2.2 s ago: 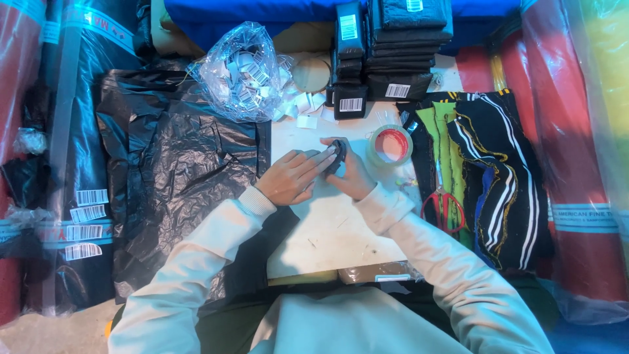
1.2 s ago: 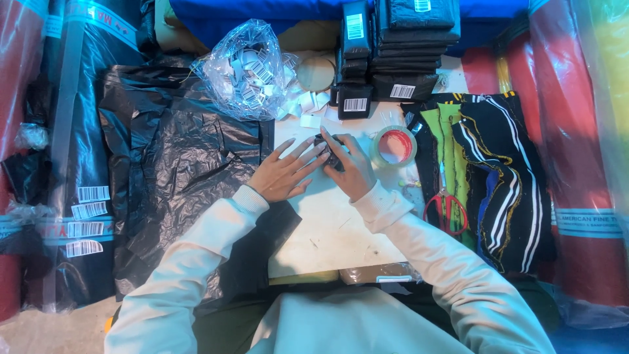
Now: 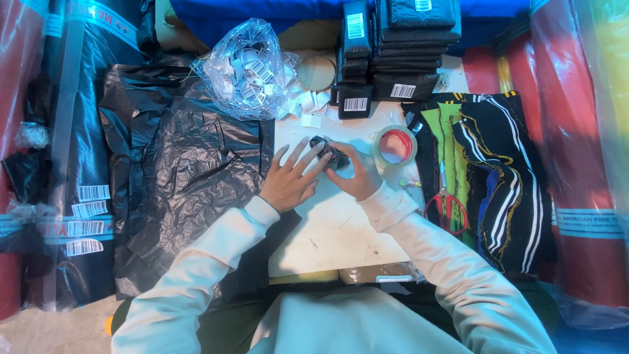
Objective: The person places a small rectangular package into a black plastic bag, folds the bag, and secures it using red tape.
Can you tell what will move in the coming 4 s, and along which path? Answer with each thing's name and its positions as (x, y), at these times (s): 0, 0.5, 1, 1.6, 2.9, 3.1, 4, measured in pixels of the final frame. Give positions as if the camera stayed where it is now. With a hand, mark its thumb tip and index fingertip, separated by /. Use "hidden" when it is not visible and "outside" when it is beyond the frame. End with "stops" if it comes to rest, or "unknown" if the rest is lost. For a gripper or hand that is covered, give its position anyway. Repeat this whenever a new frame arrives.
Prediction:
right hand: (326, 167)/(335, 146) (326, 162)/(328, 148) (327, 162)/(330, 146) (447, 142)/(452, 143) (387, 171)/(392, 161) (382, 161)/(383, 160) (380, 168)/(386, 167)

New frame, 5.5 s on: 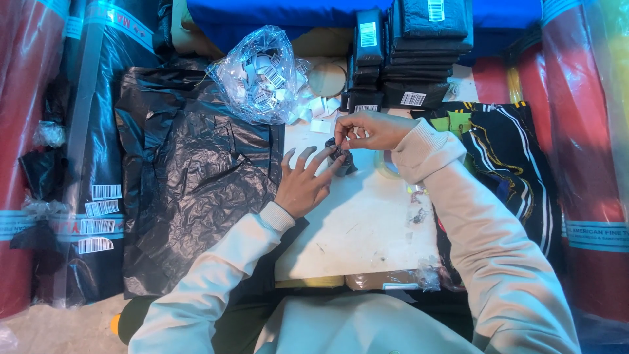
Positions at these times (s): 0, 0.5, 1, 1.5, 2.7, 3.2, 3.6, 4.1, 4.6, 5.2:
left hand: (325, 180)/(342, 160) (325, 180)/(342, 159) (325, 179)/(343, 159) (323, 181)/(339, 159) (325, 181)/(332, 170) (319, 163)/(324, 146) (329, 154)/(324, 149) (334, 151)/(329, 143) stops
right hand: (340, 143)/(338, 146) (343, 143)/(339, 143) (343, 144)/(336, 141) (347, 148)/(340, 132) (335, 169)/(334, 140) (342, 164)/(337, 146) (342, 162)/(343, 153) (346, 160)/(348, 145) (352, 158)/(358, 150) (350, 158)/(355, 149)

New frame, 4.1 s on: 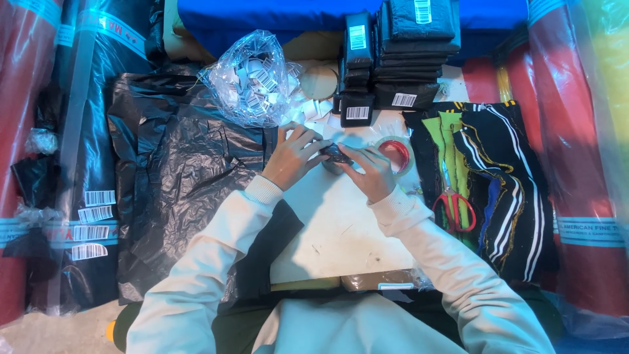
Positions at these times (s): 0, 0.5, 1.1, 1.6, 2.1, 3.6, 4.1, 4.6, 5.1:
small package wrapped in black plastic: (334, 156) (337, 154) (337, 155) (332, 161) (333, 166) (338, 172) (337, 173) (320, 158) (329, 167)
left hand: (327, 153)/(322, 145) (329, 150)/(325, 143) (329, 150)/(324, 146) (305, 144)/(319, 151) (322, 174)/(326, 160) (330, 167)/(333, 163) (339, 166)/(331, 159) (302, 137)/(303, 145) (317, 146)/(313, 155)
right hand: (339, 161)/(340, 146) (345, 159)/(351, 151) (343, 159)/(348, 150) (339, 168)/(338, 154) (345, 184)/(356, 166) (342, 167)/(342, 161) (342, 154)/(343, 155) (373, 151)/(359, 145) (359, 169)/(344, 171)

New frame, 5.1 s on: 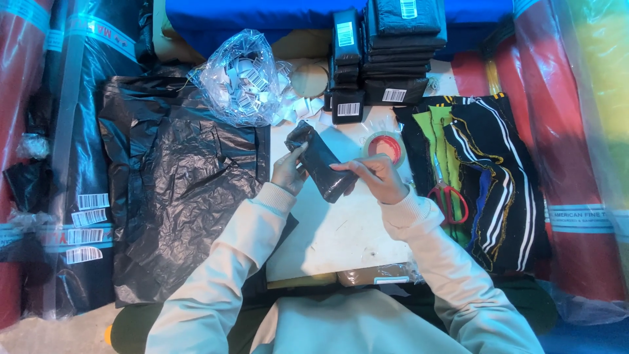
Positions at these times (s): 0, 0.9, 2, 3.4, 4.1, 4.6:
small package wrapped in black plastic: (320, 162) (317, 156) (326, 160) (331, 187) (311, 174) (310, 175)
left hand: (309, 143)/(305, 151) (302, 144)/(298, 154) (324, 155)/(322, 155) (320, 162)/(317, 145) (312, 149)/(314, 127) (321, 167)/(315, 147)
right hand: (349, 162)/(335, 166) (348, 172)/(346, 160) (334, 173)/(348, 149) (330, 151)/(339, 156) (325, 147)/(332, 147) (333, 166)/(340, 144)

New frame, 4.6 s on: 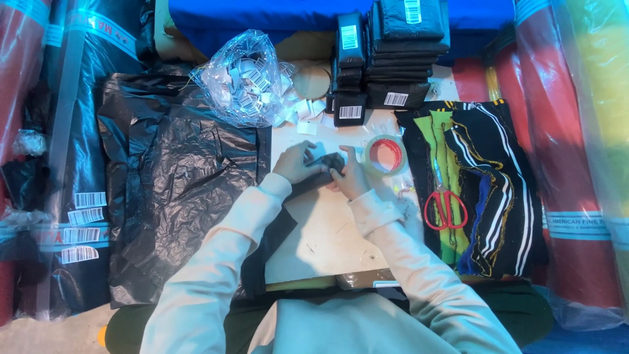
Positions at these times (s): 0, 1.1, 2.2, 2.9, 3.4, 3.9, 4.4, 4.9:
small package wrapped in black plastic: (310, 177) (310, 185) (306, 186) (301, 187) (300, 187) (299, 188) (299, 188) (311, 176)
left hand: (321, 169)/(316, 149) (323, 182)/(322, 172) (324, 181)/(321, 178) (329, 188)/(323, 174) (330, 189)/(324, 177) (329, 187)/(323, 177) (329, 190)/(325, 177) (328, 173)/(321, 157)
right hand: (334, 168)/(341, 147) (331, 184)/(334, 170) (335, 190)/(332, 186) (335, 188)/(340, 187) (335, 184)/(334, 177) (336, 186)/(338, 188) (337, 184)/(341, 176) (330, 166)/(335, 163)

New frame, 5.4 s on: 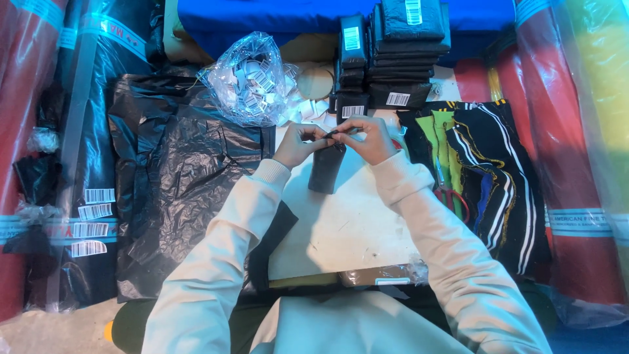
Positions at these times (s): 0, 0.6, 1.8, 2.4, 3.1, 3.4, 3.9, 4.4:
small package wrapped in black plastic: (326, 164) (327, 164) (330, 163) (335, 168) (334, 172) stops
left hand: (332, 142)/(330, 140) (330, 136)/(332, 140) (327, 138)/(331, 133) (328, 152)/(332, 154) (330, 165)/(332, 162) (331, 163)/(331, 164) (337, 170)/(327, 178) (336, 177)/(334, 165)
right hand: (335, 135)/(338, 130) (338, 136)/(335, 141) (338, 138)/(336, 145) (344, 151)/(339, 156) (342, 164)/(341, 160) (341, 164)/(339, 162) (341, 168)/(341, 168) (341, 173)/(342, 168)

